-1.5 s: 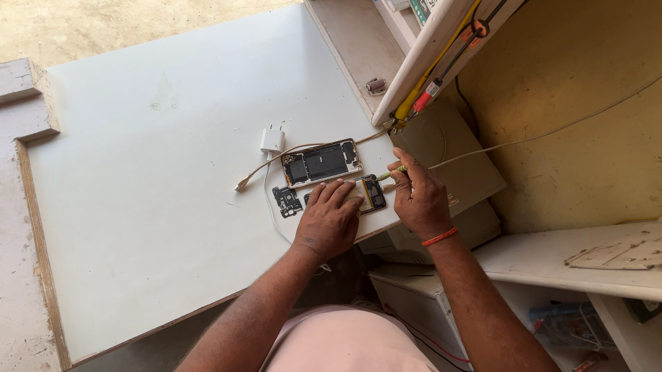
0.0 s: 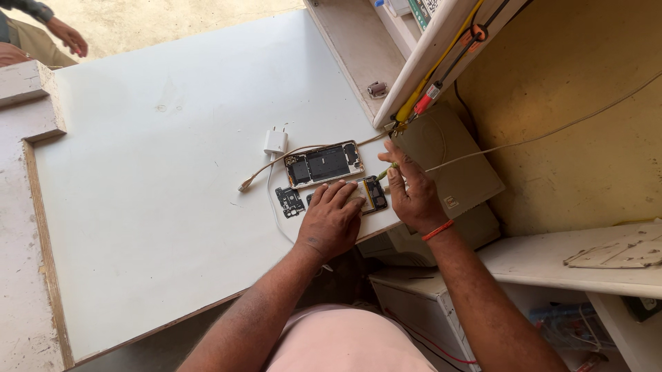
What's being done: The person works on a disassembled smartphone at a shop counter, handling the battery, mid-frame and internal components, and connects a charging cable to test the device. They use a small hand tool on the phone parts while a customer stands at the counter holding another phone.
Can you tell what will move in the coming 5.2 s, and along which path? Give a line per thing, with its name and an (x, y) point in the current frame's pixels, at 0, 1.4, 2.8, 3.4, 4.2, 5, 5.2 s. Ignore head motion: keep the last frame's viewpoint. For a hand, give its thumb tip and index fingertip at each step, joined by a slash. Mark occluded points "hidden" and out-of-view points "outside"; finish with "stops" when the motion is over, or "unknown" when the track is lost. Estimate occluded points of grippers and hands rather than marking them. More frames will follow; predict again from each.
right hand: (389, 169)/(388, 142) (388, 171)/(391, 148) (380, 170)/(381, 146) (388, 163)/(387, 139) (391, 164)/(389, 137) (376, 173)/(382, 140) (390, 166)/(395, 132)

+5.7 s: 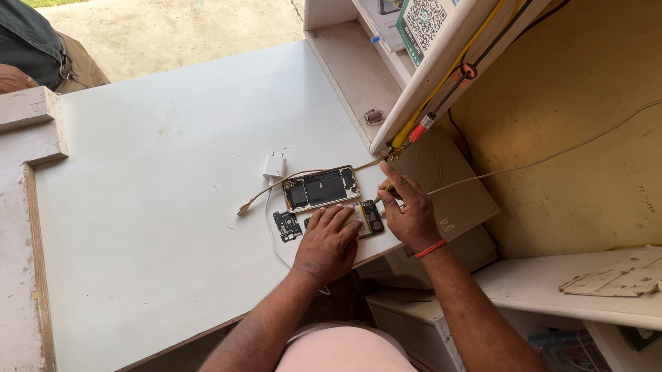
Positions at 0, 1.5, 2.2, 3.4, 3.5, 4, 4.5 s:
right hand: (377, 193)/(382, 162) (392, 202)/(393, 170) (380, 196)/(386, 167) (387, 198)/(378, 190) (381, 201)/(386, 192) (379, 198)/(363, 183) (376, 198)/(376, 188)

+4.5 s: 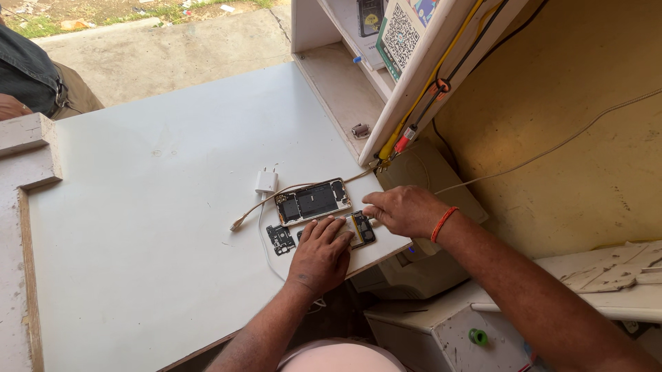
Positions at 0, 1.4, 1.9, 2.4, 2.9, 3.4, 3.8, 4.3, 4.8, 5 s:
small green screwdriver: hidden (376, 207) (380, 206) (381, 202) (385, 204) (381, 206) (385, 205) (381, 201) (366, 197) (369, 199)
right hand: (368, 211)/(369, 201) (376, 201)/(375, 177) (375, 206)/(376, 179) (371, 210)/(377, 178) (383, 203)/(390, 172) (376, 207)/(378, 178) (387, 206)/(390, 176) (381, 202)/(384, 177) (365, 199)/(368, 178) (368, 202)/(370, 180)

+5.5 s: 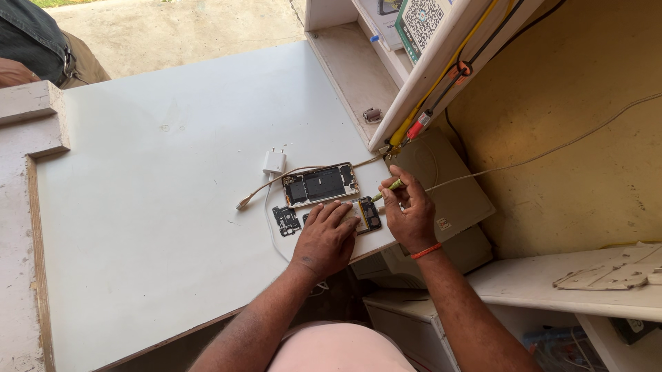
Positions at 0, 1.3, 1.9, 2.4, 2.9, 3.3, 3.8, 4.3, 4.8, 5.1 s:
right hand: (385, 191)/(391, 168) (384, 199)/(386, 174) (373, 200)/(371, 176) (377, 196)/(378, 167) (386, 192)/(382, 163) (384, 188)/(381, 168) (378, 202)/(375, 183) (374, 201)/(381, 196) (373, 205)/(370, 194) (374, 204)/(377, 197)

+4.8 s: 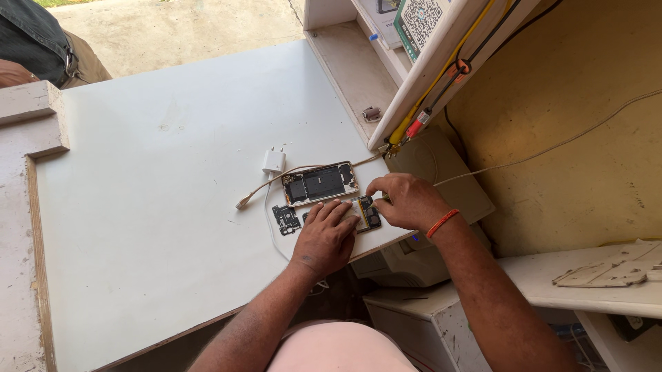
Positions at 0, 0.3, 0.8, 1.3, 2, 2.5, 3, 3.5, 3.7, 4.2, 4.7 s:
small green screwdriver: (385, 197) (386, 197) (384, 199) (383, 201) (375, 192) (377, 200) (394, 212) stops
right hand: (373, 203)/(369, 192) (374, 203)/(377, 196) (376, 207)/(380, 194) (383, 205)/(377, 196) (369, 194)/(372, 190) (376, 207)/(370, 197) (394, 217)/(387, 210) stops

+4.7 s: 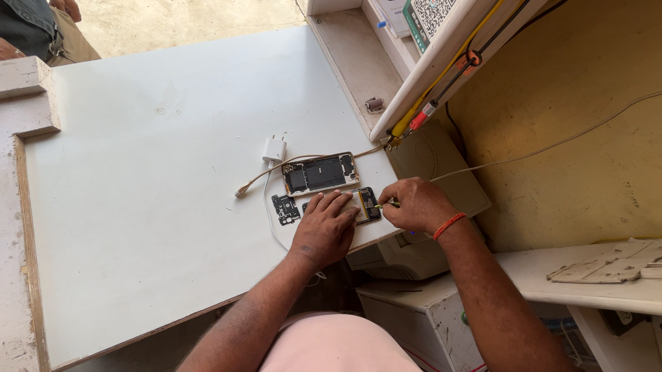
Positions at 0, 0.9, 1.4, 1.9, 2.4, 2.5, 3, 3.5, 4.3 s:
right hand: (388, 210)/(383, 205) (387, 208)/(382, 205) (385, 211)/(379, 211) (379, 206)/(388, 205) (377, 198)/(392, 199) (377, 205)/(377, 198) (372, 199)/(379, 194) (375, 197)/(376, 194) (383, 206)/(376, 192)

